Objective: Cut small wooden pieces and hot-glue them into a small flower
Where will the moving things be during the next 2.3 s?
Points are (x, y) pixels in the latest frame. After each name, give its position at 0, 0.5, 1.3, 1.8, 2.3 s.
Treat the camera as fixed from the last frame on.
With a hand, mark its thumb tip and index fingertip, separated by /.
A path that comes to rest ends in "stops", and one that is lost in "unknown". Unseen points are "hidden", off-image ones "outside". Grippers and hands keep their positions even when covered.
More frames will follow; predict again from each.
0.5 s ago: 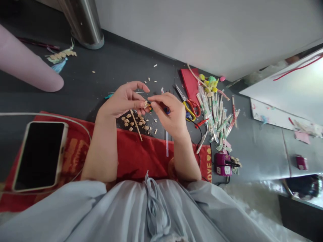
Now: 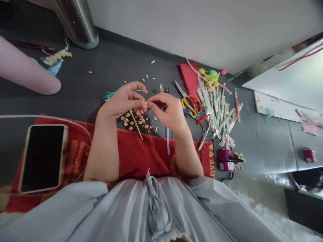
small glued wooden piece: (146, 104) (149, 97) (148, 101) (146, 115) (143, 116)
left hand: (149, 102)/(146, 94) (151, 102)/(146, 99) (149, 102)/(146, 99) (140, 91)/(138, 91) (137, 90)/(137, 90)
right hand: (148, 103)/(146, 104) (150, 95)/(148, 97) (144, 104)/(143, 101) (150, 115)/(146, 116) (147, 115)/(143, 117)

